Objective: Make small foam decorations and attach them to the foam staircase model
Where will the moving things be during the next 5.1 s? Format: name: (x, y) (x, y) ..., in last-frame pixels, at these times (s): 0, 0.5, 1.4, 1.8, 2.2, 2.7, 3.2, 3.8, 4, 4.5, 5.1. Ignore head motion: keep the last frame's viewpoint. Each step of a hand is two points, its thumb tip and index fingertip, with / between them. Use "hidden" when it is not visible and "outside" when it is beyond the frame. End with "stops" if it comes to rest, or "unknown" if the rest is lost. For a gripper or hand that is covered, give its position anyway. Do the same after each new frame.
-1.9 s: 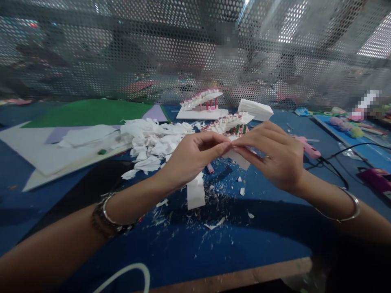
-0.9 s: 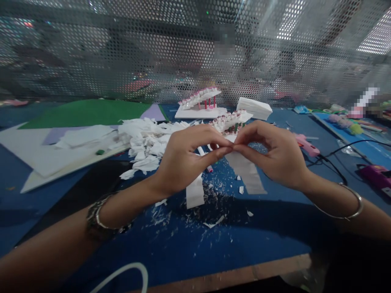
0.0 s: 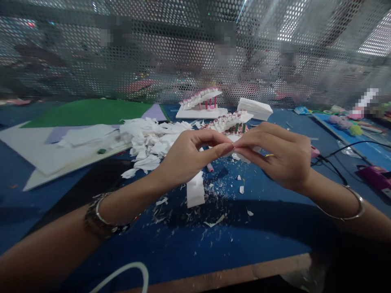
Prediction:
white tissue paper strip with rolled end: (238, 155) (240, 157) (240, 160) (240, 166) (239, 170) (243, 169) (243, 166) (258, 171) (258, 173) (257, 173) (250, 172)
left hand: (234, 146)/(234, 150) (237, 155)/(237, 151) (234, 149)/(235, 147) (238, 153)/(234, 154) (243, 158)/(232, 152) (236, 156)/(237, 156) (235, 150)/(233, 153) (235, 149)/(234, 154) (236, 149)/(235, 155) (236, 154)/(240, 158) (235, 154)/(243, 156)
right hand: (240, 149)/(233, 152) (237, 147)/(240, 150) (238, 148)/(241, 148) (238, 153)/(240, 149) (236, 159)/(237, 156) (238, 156)/(243, 153) (241, 160)/(236, 160) (249, 159)/(237, 158) (251, 162)/(236, 161) (244, 152)/(243, 155) (240, 151)/(245, 153)

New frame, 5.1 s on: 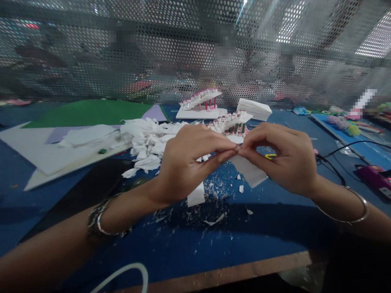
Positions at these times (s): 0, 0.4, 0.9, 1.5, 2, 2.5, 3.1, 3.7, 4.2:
white tissue paper strip with rolled end: (249, 170) (239, 160) (233, 152) (253, 163) (245, 160) (235, 153) (245, 163) (248, 165) (244, 165)
left hand: (235, 152)/(243, 155) (233, 146)/(237, 149) (234, 147)/(233, 152) (231, 144)/(231, 147) (231, 144)/(231, 148) (235, 148)/(233, 151) (234, 149)/(235, 154) (236, 150)/(242, 151) (233, 154)/(239, 153)
right hand: (240, 150)/(244, 152) (242, 155)/(236, 158) (246, 157)/(236, 151) (248, 148)/(235, 145) (240, 148)/(233, 148) (241, 150)/(235, 148) (240, 146)/(237, 150) (243, 149)/(244, 152) (242, 152)/(244, 153)

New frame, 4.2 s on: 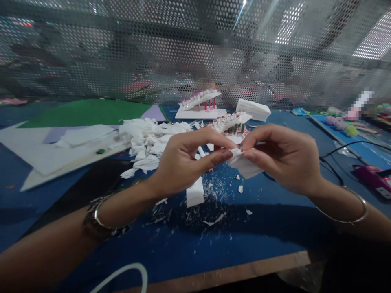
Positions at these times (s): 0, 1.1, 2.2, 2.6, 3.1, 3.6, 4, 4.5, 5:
white tissue paper strip with rolled end: (244, 164) (238, 166) (241, 167) (232, 154) (234, 153) (232, 155) (240, 158) stops
left hand: (232, 154)/(238, 153) (237, 158)/(244, 154) (232, 147)/(235, 150) (231, 147)/(234, 146) (234, 150)/(237, 152) (238, 160)/(240, 154) (234, 153)/(242, 153) (233, 153)/(236, 151) (230, 152)/(236, 150)
right hand: (241, 152)/(243, 153) (240, 155)/(241, 159) (240, 158)/(230, 153) (241, 159)/(230, 152) (241, 156)/(237, 155) (238, 152)/(242, 155) (242, 154)/(243, 154) stops

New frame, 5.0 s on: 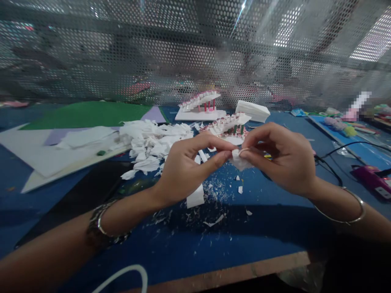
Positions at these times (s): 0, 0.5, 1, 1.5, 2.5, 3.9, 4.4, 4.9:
white tissue paper strip with rolled end: (239, 160) (239, 161) (235, 160) (237, 162) (245, 170) (237, 165) (239, 170) (241, 171)
right hand: (239, 153)/(242, 152) (241, 156)/(244, 154) (243, 163)/(232, 157) (245, 160)/(237, 157) (239, 156)/(242, 159) (238, 154)/(241, 152) (238, 156)/(244, 152) (236, 157)/(233, 158)

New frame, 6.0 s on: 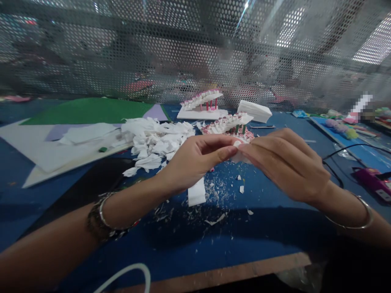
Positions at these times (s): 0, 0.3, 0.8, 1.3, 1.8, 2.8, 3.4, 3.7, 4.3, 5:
white tissue paper strip with rolled end: (239, 152) (240, 152) (241, 158) (241, 156) (241, 163) (238, 163) (238, 158) (237, 149) (241, 154) (243, 157)
left hand: (239, 149)/(244, 145) (240, 150)/(245, 147) (240, 152)/(247, 150) (241, 150)/(248, 147) (235, 155)/(252, 147) (241, 158)/(243, 147) (240, 148)/(241, 143) (242, 148)/(247, 142) (239, 150)/(252, 146) (239, 156)/(253, 146)
right hand: (251, 163)/(239, 152) (248, 160)/(240, 155) (248, 162)/(237, 156) (250, 157)/(244, 158) (241, 158)/(250, 157) (240, 156)/(247, 156) (244, 159)/(236, 162) (248, 162)/(233, 160) (249, 156)/(245, 159) (248, 155)/(251, 155)

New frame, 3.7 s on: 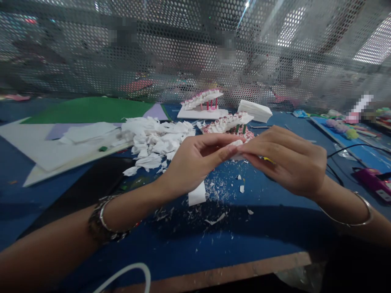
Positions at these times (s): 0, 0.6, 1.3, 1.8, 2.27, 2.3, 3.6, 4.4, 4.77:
white tissue paper strip with rolled end: (237, 148) (241, 154) (243, 157) (245, 159) (243, 159) (242, 159) (236, 152) (225, 186) (229, 192)
left hand: (242, 147)/(247, 142) (240, 149)/(253, 146) (239, 155)/(254, 145) (239, 159)/(249, 157) (237, 156)/(241, 153) (236, 156)/(241, 153) (236, 147)/(236, 146) (224, 181)/(224, 179) (232, 192)/(233, 191)
right hand: (248, 162)/(233, 160) (250, 155)/(245, 159) (249, 155)/(252, 154) (247, 164)/(247, 154) (246, 169)/(248, 165) (245, 169)/(248, 164) (240, 153)/(234, 148) (230, 185)/(221, 183) (239, 196)/(232, 194)

